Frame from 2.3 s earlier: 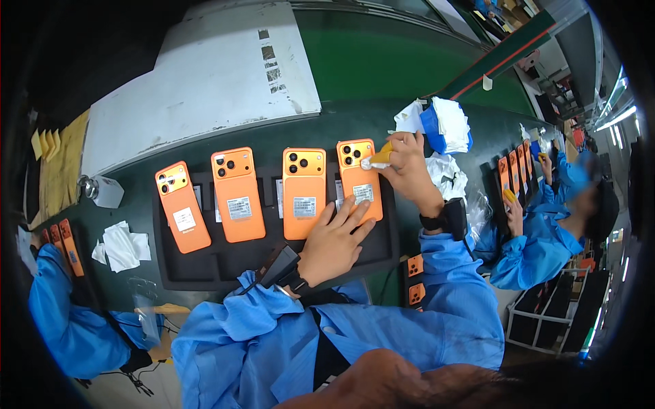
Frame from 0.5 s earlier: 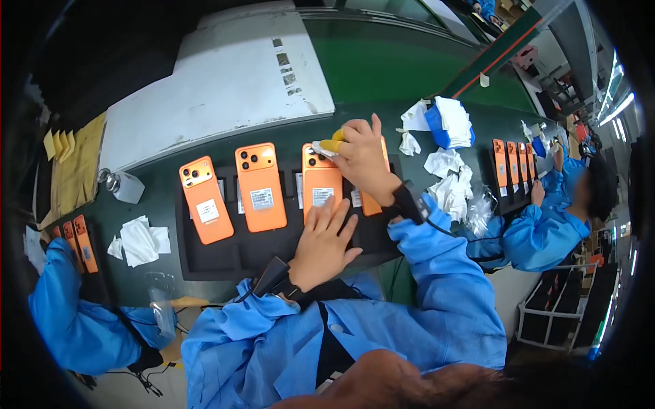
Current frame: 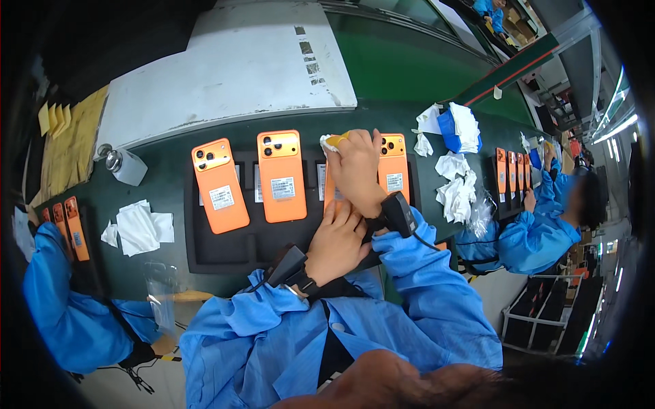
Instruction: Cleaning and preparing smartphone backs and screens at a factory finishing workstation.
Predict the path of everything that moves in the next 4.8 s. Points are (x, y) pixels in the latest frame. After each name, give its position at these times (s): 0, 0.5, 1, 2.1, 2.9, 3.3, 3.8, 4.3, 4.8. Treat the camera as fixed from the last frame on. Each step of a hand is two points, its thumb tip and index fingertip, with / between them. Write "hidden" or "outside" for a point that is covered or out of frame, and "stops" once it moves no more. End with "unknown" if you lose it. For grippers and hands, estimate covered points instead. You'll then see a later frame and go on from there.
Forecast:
small crumpled white wipe: (327, 142) (353, 140) (350, 163) (350, 154) (292, 153) (279, 155) (266, 159) (265, 137) (303, 136)
left hand: (370, 249)/(367, 219) (371, 249)/(369, 219) (370, 250)/(369, 220) (371, 246)/(369, 217) (326, 241)/(313, 210) (328, 242)/(315, 218) stops
right hand: (335, 156)/(337, 153) (362, 152)/(362, 149) (352, 169)/(348, 159) (358, 162)/(361, 155) (296, 160)/(298, 157) (286, 163)/(283, 158) (282, 167)/(284, 159) (280, 154)/(286, 148) (302, 147)/(308, 144)

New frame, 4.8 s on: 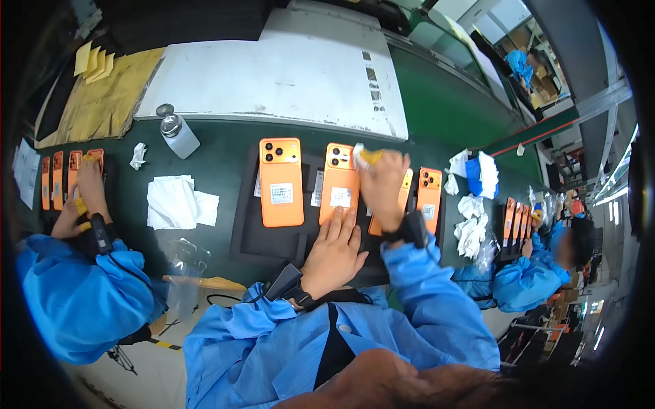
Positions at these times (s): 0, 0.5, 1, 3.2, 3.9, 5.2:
small crumpled white wipe: (359, 154) (359, 143) (286, 145) (285, 161) (315, 130) (453, 220)
left hand: (364, 258)/(356, 231) (365, 255)/(357, 228) (318, 242)/(312, 214) (322, 245)/(316, 219) (316, 243)/(312, 220) (228, 212)/(217, 195)
right hand: (356, 165)/(361, 163) (363, 154)/(370, 155) (297, 155)/(296, 151) (301, 163)/(302, 157) (321, 133)/(330, 132) (429, 240)/(437, 232)

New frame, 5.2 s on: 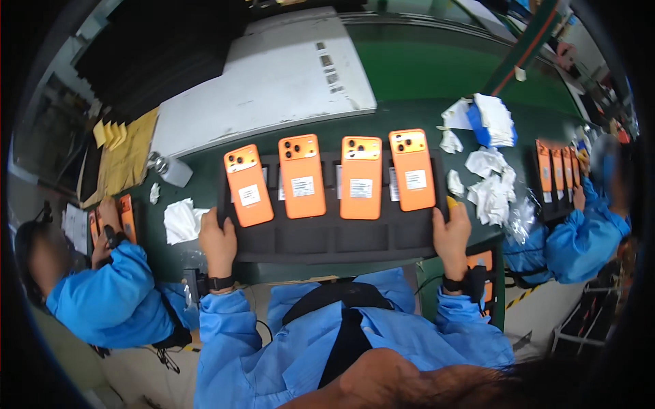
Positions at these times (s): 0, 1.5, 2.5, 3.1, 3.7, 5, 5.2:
black tray with four orange phones: (333, 202) (333, 201) (332, 199) (323, 188) (297, 137) (447, 54) (447, 54)
left hand: (226, 223)/(215, 211) (222, 228)/(212, 217) (219, 227)/(209, 217) (216, 216)/(204, 206) (217, 195)/(202, 184) (324, 163)/(329, 150) (286, 211)/(291, 202)
right hand: (438, 212)/(447, 201) (443, 214)/(452, 205) (442, 214)/(452, 205) (434, 179)/(442, 168) (379, 104)/(383, 90) (360, 165)/(357, 161) (372, 160)/(368, 155)

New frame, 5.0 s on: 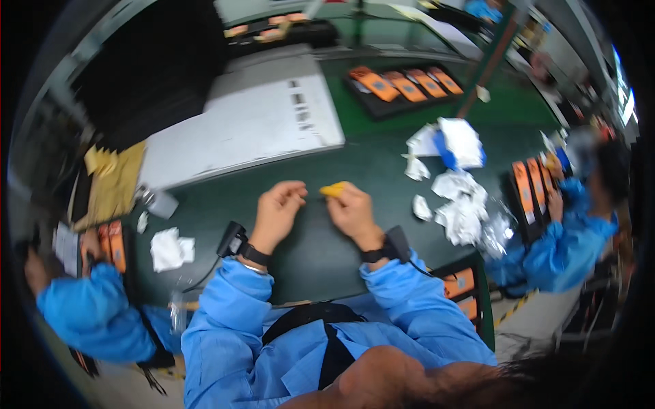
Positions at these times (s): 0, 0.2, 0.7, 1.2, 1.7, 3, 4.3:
left hand: (299, 198)/(303, 186) (264, 241)/(269, 233) (233, 270)/(235, 265) (236, 273)/(238, 268) (246, 282)/(245, 276) (257, 300)/(267, 299) (265, 279)/(265, 285)
right hand: (331, 199)/(328, 196) (344, 194)/(339, 190) (350, 188)/(348, 183) (335, 214)/(334, 198) (336, 243)/(332, 218) (327, 258)/(327, 234) (328, 268)/(326, 245)

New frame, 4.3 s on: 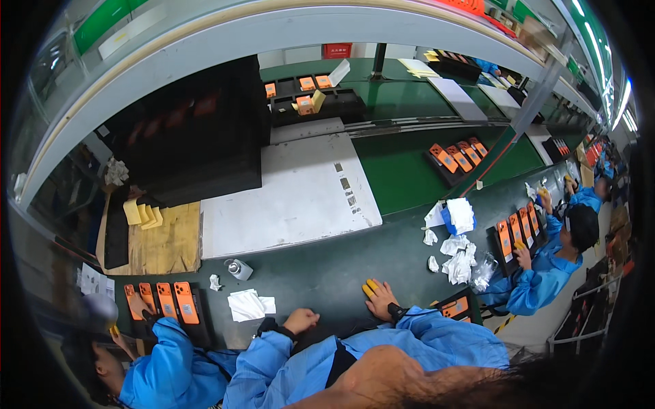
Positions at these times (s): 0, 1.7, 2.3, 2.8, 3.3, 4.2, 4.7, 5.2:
black tray with one orange phone and yellow sheets: (314, 108) (314, 108) (318, 120) (330, 165) (329, 182) (322, 209) (332, 218) (344, 253)
left hand: (319, 318)/(317, 322) (315, 291)/(311, 310) (320, 296)/(316, 311) (318, 287)/(315, 303) (323, 284)/(319, 301) (309, 288)/(314, 294) (279, 276)/(290, 278) (286, 285)/(280, 280)
right hand: (367, 305)/(365, 290) (318, 133)/(331, 114) (332, 138)/(333, 135) (312, 189)/(318, 183) (354, 213)/(356, 203) (358, 208)/(360, 195) (363, 228)/(370, 218) (369, 260)/(379, 249)

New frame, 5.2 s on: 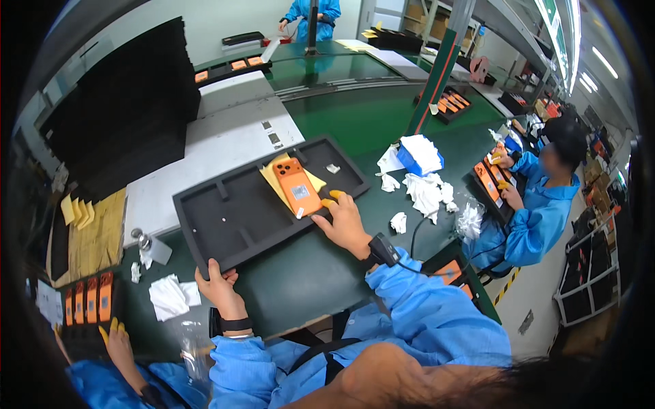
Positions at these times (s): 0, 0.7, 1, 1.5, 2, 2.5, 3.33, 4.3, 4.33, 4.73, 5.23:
black tray with one orange phone and yellow sheets: (272, 201) (294, 267) (302, 265) (300, 263) (301, 264) (294, 269) (312, 272) (299, 295) stops
black tray with four orange phones: (88, 312) (88, 312) (88, 312) (88, 312) (88, 312) (88, 312) (88, 312) (179, 238) (182, 237) (243, 236) (288, 233)
left hand: (209, 260)/(206, 259) (235, 320)/(231, 315) (235, 327)/(226, 318) (238, 327)/(231, 320) (239, 328)/(231, 320) (245, 327)/(229, 319) (231, 329)/(220, 322) (227, 330)/(222, 322) (217, 328)/(217, 321) (148, 317)/(151, 292) (197, 320)/(197, 289)
right hand: (314, 220)/(326, 206) (345, 279)/(352, 258) (346, 285)/(351, 263) (350, 285)/(355, 263) (350, 284)/(354, 264) (356, 283)/(359, 263) (351, 290)/(357, 268) (274, 242)/(261, 240) (282, 241)/(268, 239) (365, 237)/(351, 231) (397, 211)/(382, 200)

